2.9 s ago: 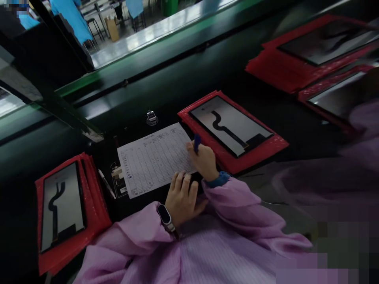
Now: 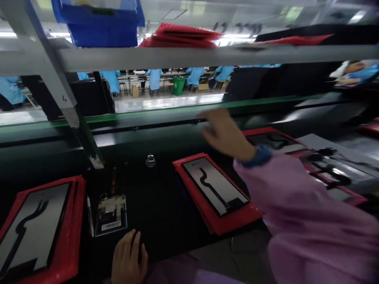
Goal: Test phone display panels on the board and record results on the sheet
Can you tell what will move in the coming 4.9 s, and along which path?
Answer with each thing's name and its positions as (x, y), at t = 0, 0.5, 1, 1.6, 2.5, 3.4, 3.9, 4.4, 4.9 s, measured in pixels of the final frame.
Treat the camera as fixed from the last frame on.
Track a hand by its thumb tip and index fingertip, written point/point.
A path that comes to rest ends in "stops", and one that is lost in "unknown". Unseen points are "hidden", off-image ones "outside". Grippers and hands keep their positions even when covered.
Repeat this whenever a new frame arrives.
blue pen: (180, 186) (180, 186) (180, 186) (180, 186) (180, 186) (165, 182) (158, 187) (166, 180) (167, 181)
display panel with black ribbon cable: (214, 185) (214, 185) (206, 195) (179, 200) (158, 197) stops
red bubble-wrap sleeve: (215, 192) (215, 192) (208, 201) (179, 208) (157, 204) stops
left hand: (137, 243)/(140, 233) (146, 241)/(150, 235) (208, 216)/(202, 213) (172, 229)/(168, 225) (171, 210)/(169, 214) (159, 190)/(166, 188) (143, 185)/(161, 183) (158, 193)/(156, 194) (160, 195)/(161, 201)
right hand: (203, 129)/(196, 119) (215, 219)/(210, 215) (199, 237)/(186, 228) (208, 226)/(205, 220) (164, 217)/(157, 200) (170, 170)/(173, 170) (161, 183)/(158, 179) (156, 187)/(154, 194) (156, 191)/(161, 193)

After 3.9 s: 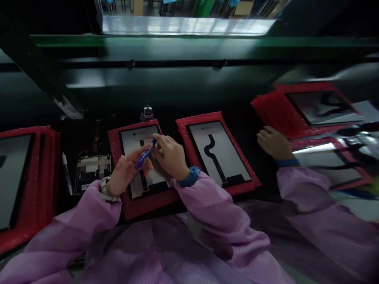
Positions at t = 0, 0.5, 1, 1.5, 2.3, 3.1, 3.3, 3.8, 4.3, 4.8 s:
blue pen: (145, 156) (159, 146) (162, 148) (170, 164) (158, 170) (183, 182) (181, 192) (175, 188) stops
left hand: (124, 151)/(151, 147) (146, 158)/(144, 157) (148, 161)/(149, 166) (150, 165)/(152, 168) (149, 167)/(136, 167) (139, 161)/(136, 159) (140, 161)/(137, 158) (140, 160)/(138, 159) (149, 163)/(154, 164) (158, 177)/(162, 178)
right hand: (152, 145)/(148, 139) (144, 151)/(142, 158) (143, 156)/(149, 157) (144, 165)/(151, 166) (151, 174)/(132, 165) (165, 166)/(164, 163) (160, 183)/(160, 182) (156, 179)/(165, 190) (172, 182)/(170, 183) (176, 182)/(170, 178)

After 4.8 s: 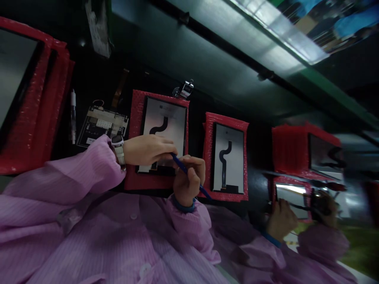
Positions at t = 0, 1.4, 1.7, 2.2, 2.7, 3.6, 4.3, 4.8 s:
blue pen: (189, 174) (204, 118) stops
orange test-board flex cable: (120, 89) (122, 81) (114, 66) (130, 79) (139, 100) (140, 122) stops
left hand: (171, 157)/(173, 160) (119, 96)/(116, 68) (131, 65)/(121, 50) (143, 76)/(134, 75) (145, 101)/(145, 107) (143, 120)/(140, 127) (145, 121)/(139, 127) (149, 124)/(142, 128)
right hand: (190, 169)/(185, 163) (159, 130)/(166, 110) (150, 143)/(156, 116) (161, 118)/(163, 103) (163, 117)/(148, 127) (152, 126)/(150, 132) stops

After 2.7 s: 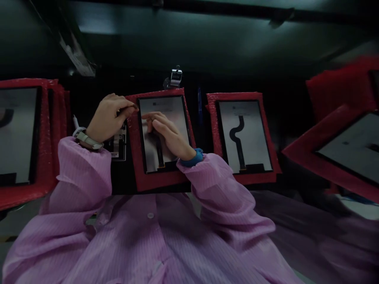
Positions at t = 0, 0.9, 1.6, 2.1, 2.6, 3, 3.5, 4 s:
orange test-board flex cable: (130, 109) (137, 128) (138, 129) (137, 128) (137, 127) (122, 130) (116, 123) (116, 123)
left hand: (134, 109)/(137, 114) (138, 126)/(137, 132) (140, 126)/(137, 133) (144, 128)/(140, 132) (145, 127)/(141, 131) (130, 105)/(128, 104) (120, 157)/(118, 145) (117, 158)/(119, 144)
right hand: (153, 119)/(144, 131) (147, 129)/(148, 135) (146, 130)/(147, 135) (147, 131)/(147, 136) (147, 131)/(146, 136) (153, 121)/(144, 119) (163, 119)/(156, 116) (194, 146)/(188, 141)

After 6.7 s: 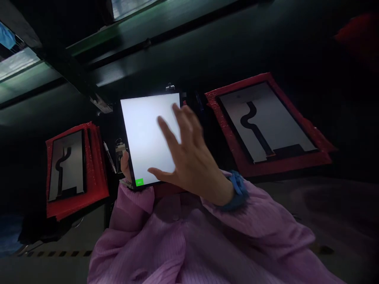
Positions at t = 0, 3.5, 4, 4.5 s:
display panel with black ribbon cable: (152, 140) hidden hidden (146, 136)

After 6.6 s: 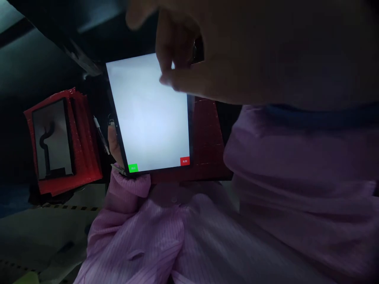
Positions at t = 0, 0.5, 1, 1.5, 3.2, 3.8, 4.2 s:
display panel with black ribbon cable: (152, 114) (148, 114) (146, 114) (147, 119) (153, 124) (161, 127) hidden
left hand: (110, 127)/(131, 110) (107, 126)/(124, 107) (107, 127)/(123, 105) (102, 127)/(123, 102) (114, 120)/(145, 107) (144, 118)/(156, 114) unknown

